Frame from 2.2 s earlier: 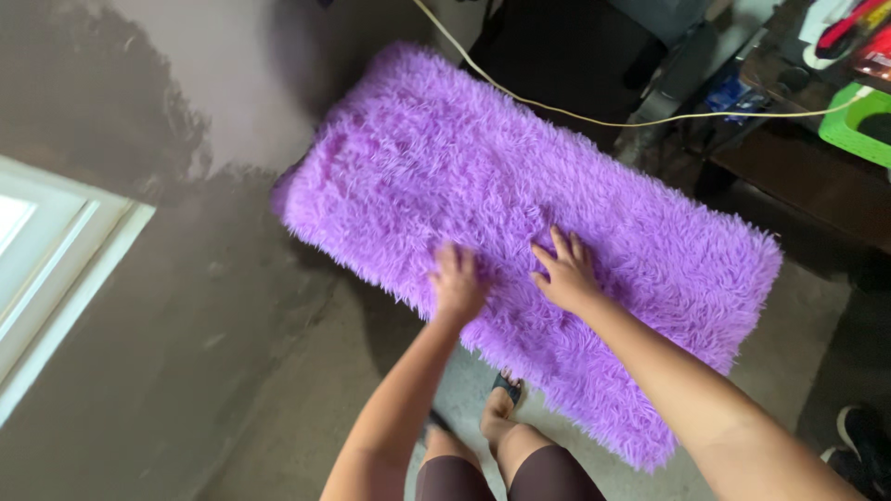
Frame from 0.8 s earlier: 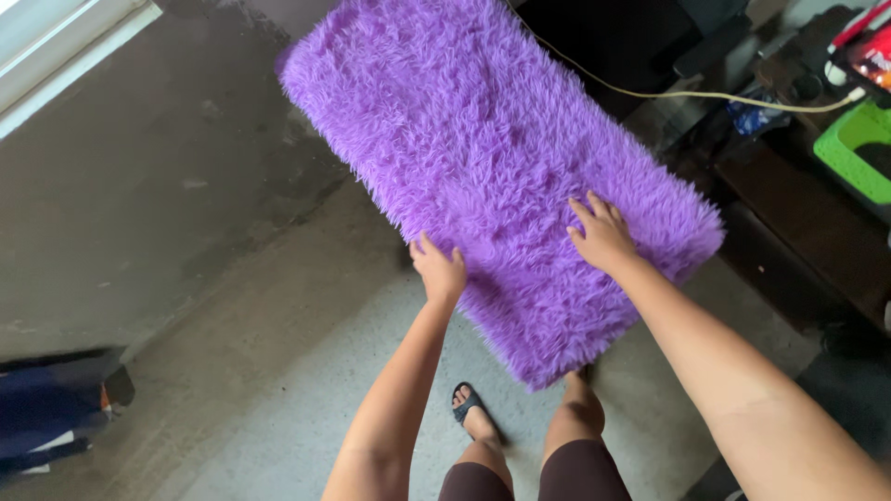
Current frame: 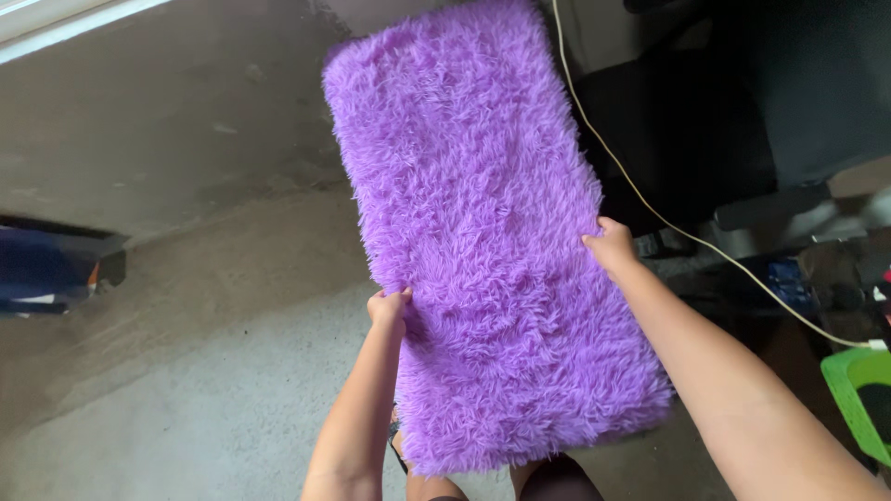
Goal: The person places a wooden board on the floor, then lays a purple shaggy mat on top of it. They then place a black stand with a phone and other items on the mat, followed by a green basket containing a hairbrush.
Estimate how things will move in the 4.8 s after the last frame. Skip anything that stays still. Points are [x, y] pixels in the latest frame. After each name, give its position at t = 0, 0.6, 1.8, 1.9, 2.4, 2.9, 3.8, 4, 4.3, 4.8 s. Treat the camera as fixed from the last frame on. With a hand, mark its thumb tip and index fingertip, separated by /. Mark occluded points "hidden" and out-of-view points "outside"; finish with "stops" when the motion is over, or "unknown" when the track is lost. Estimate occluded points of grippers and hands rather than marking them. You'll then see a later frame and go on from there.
purple shaggy mat on a board: [487, 244] [489, 243] [487, 243] [487, 247] [481, 246] [485, 238] [485, 236] [484, 232] stops
left hand: [409, 290]/[392, 289] [408, 296]/[403, 285] [403, 265]/[364, 262] [408, 268]/[370, 260] [406, 287]/[392, 273] [411, 276]/[404, 259] [417, 275]/[400, 264] [416, 272]/[391, 265] [414, 271]/[407, 270] [415, 273]/[405, 272]
right hand: [582, 237]/[584, 220] [576, 242]/[568, 226] [550, 238]/[551, 202] [536, 253]/[532, 219] [548, 241]/[562, 221] [565, 233]/[568, 218] [564, 231]/[604, 216] [571, 237]/[609, 224] [588, 245]/[593, 245] [588, 250]/[595, 249]

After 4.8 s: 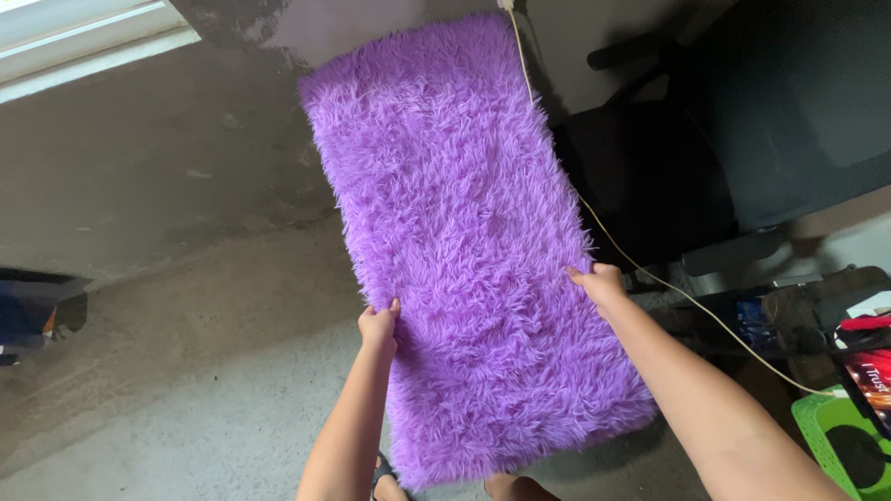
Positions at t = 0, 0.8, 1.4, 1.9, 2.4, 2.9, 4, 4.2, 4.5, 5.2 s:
left hand: [398, 298]/[387, 298] [438, 293]/[412, 266] [459, 342]/[443, 306] [439, 386]/[436, 347] [425, 374]/[422, 339] [425, 358]/[420, 317] [430, 245]/[424, 214] [451, 260]/[444, 228] [413, 295]/[408, 280] [380, 262]/[371, 229]
right hand: [567, 272]/[573, 271] [518, 293]/[523, 258] [523, 386]/[519, 355] [499, 441]/[509, 412] [503, 431]/[525, 406] [520, 360]/[539, 335] [499, 314]/[486, 292] [496, 301]/[481, 283] [467, 173]/[464, 146] [474, 253]/[469, 231]

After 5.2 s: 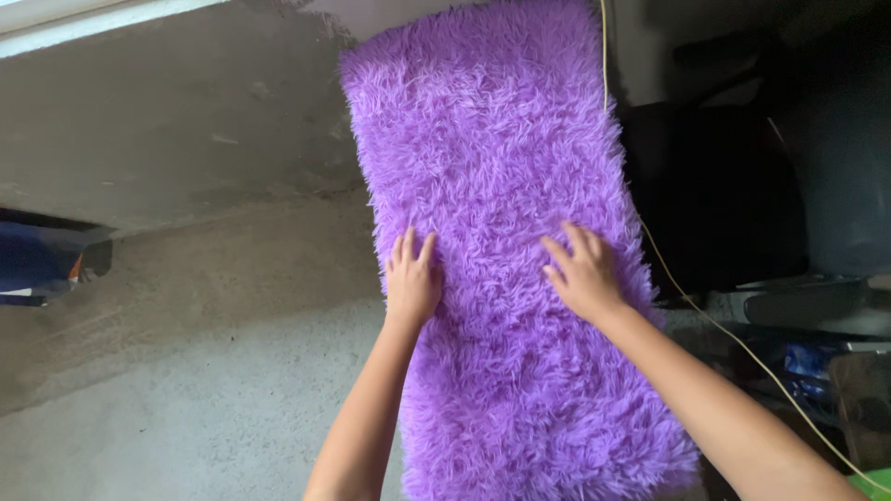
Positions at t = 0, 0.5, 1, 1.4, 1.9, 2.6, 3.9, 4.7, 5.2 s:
left hand: [438, 267]/[432, 231] [473, 349]/[476, 312] [484, 429]/[505, 400] [503, 443]/[511, 405] [598, 452]/[610, 425] outside outside outside outside
right hand: [543, 270]/[540, 244] [568, 343]/[571, 312] [567, 430]/[575, 396] [569, 475]/[577, 446] [662, 497]/[668, 470] outside outside outside outside

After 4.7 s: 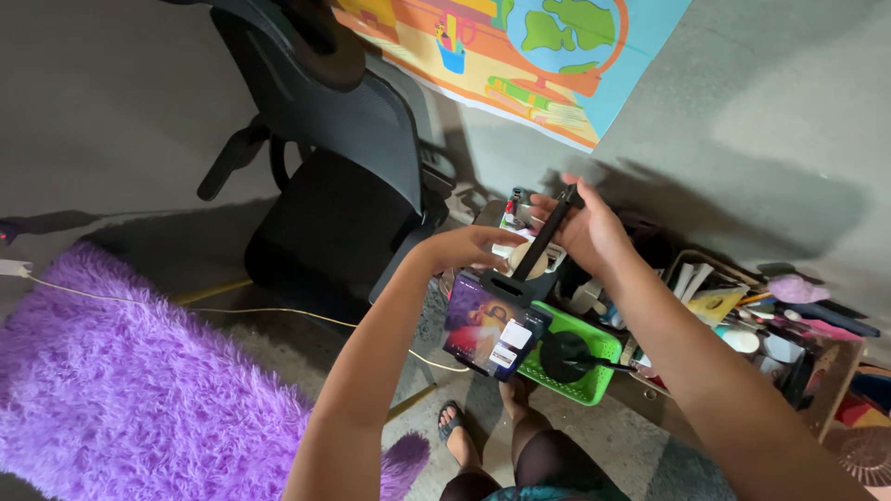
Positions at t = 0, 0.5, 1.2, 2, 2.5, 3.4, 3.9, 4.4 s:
black stand with tablet and small items: [508, 292] [511, 299] [513, 301] [496, 302] [468, 298] [367, 327] [290, 363] [227, 433]
white plastic bottle: [526, 260] [533, 265] [536, 266] [517, 258] [487, 250] [360, 266] [246, 317] [154, 416]
left hand: [501, 265]/[523, 241] [511, 283]/[542, 248] [517, 285]/[549, 248] [502, 280]/[527, 241] [477, 271]/[495, 229] [364, 292]/[362, 246] [257, 334]/[227, 294] [176, 428]/[133, 402]
right hand: [584, 182]/[564, 177] [584, 180]/[571, 188] [576, 181]/[573, 187] [549, 178]/[555, 189] [510, 164]/[520, 173] [339, 181]/[352, 184] [174, 255]/[191, 251] [61, 388]/[76, 378]

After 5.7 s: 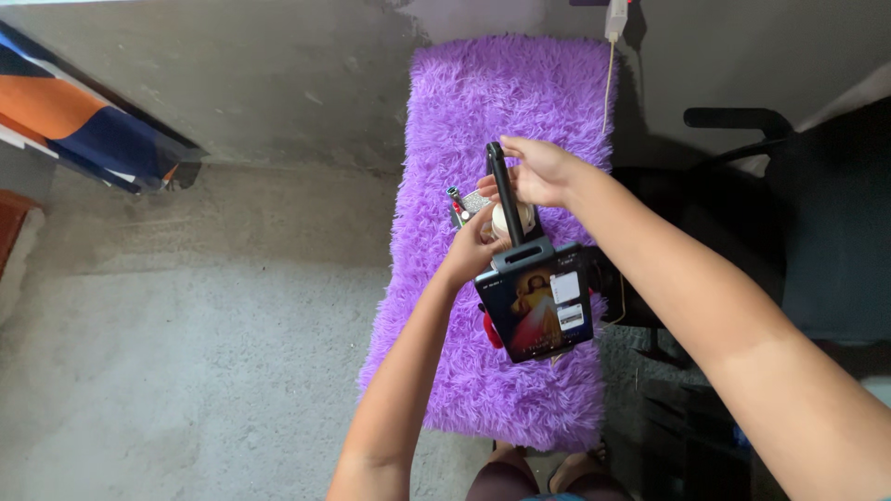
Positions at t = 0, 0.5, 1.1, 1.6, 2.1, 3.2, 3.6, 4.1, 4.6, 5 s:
black stand with tablet and small items: [526, 264] [527, 261] [533, 259] [545, 291] [533, 289] [534, 277] [533, 271] [535, 263] stops
white plastic bottle: [511, 221] [511, 214] hidden hidden hidden hidden hidden [484, 242] stops
left hand: [511, 242]/[502, 204] [513, 238]/[505, 197] [496, 224]/[478, 193] [481, 222]/[509, 227] [503, 232]/[526, 232] [500, 229]/[526, 227] [516, 233]/[536, 227] [546, 262]/[560, 244] [494, 185]/[516, 187] [489, 187]/[496, 175]
right hand: [505, 137]/[491, 158] [567, 154]/[543, 163] [621, 215]/[592, 222] [589, 305]/[605, 268] [524, 357]/[610, 300] [586, 343]/[577, 333] [567, 330]/[566, 322] [551, 315]/[558, 308] [624, 308]/[621, 291] [608, 203]/[605, 198]

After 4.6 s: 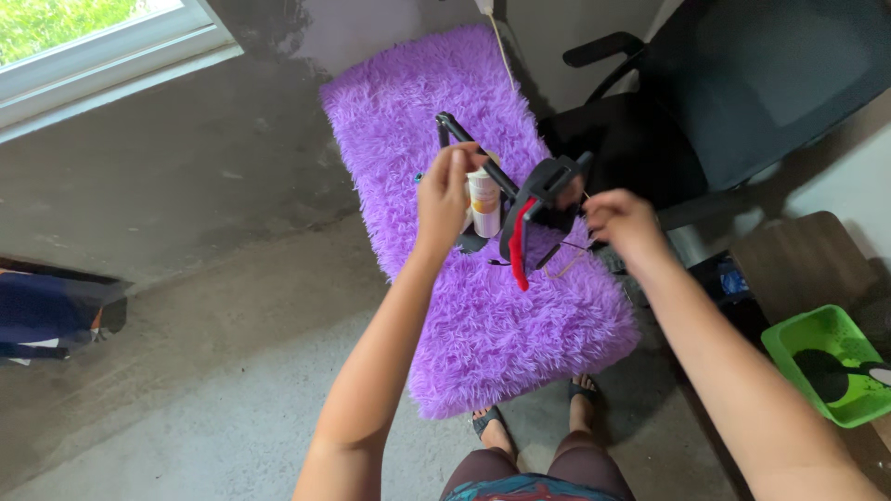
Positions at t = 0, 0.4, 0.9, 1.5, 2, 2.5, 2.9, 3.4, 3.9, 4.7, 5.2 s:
left hand: [459, 156]/[476, 151] [445, 172]/[447, 159] [492, 201]/[465, 150] [451, 232]/[437, 206] [456, 233]/[427, 208] [497, 235]/[475, 203] [492, 232]/[472, 202] [434, 235]/[428, 234] [412, 159]/[418, 145] [452, 138]/[456, 123] [454, 144]/[461, 131]
right hand: [599, 218]/[590, 206] [555, 128]/[548, 128] [493, 165]/[476, 144] [499, 174]/[484, 165] [505, 175]/[489, 158] [513, 187]/[477, 179] [513, 185]/[478, 180] [482, 135]/[465, 136] [463, 132]/[449, 129] [473, 150]/[463, 121] [438, 196]/[447, 182]

